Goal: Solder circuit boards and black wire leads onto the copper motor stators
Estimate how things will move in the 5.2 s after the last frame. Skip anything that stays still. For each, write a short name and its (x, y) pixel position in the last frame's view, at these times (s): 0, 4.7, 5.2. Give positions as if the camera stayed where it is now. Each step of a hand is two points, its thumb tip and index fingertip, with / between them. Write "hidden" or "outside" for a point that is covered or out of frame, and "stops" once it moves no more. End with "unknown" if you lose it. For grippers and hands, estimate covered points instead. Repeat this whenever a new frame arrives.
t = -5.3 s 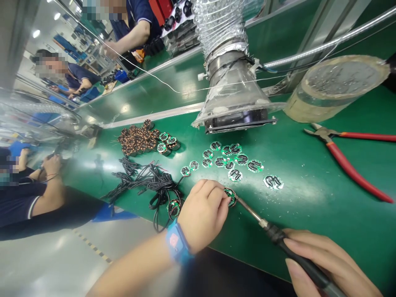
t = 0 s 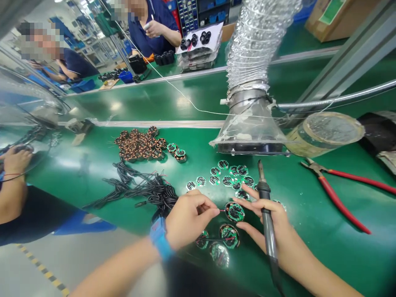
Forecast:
left hand: (216, 210)/(217, 215) (232, 216)/(235, 221) (231, 219)/(235, 223)

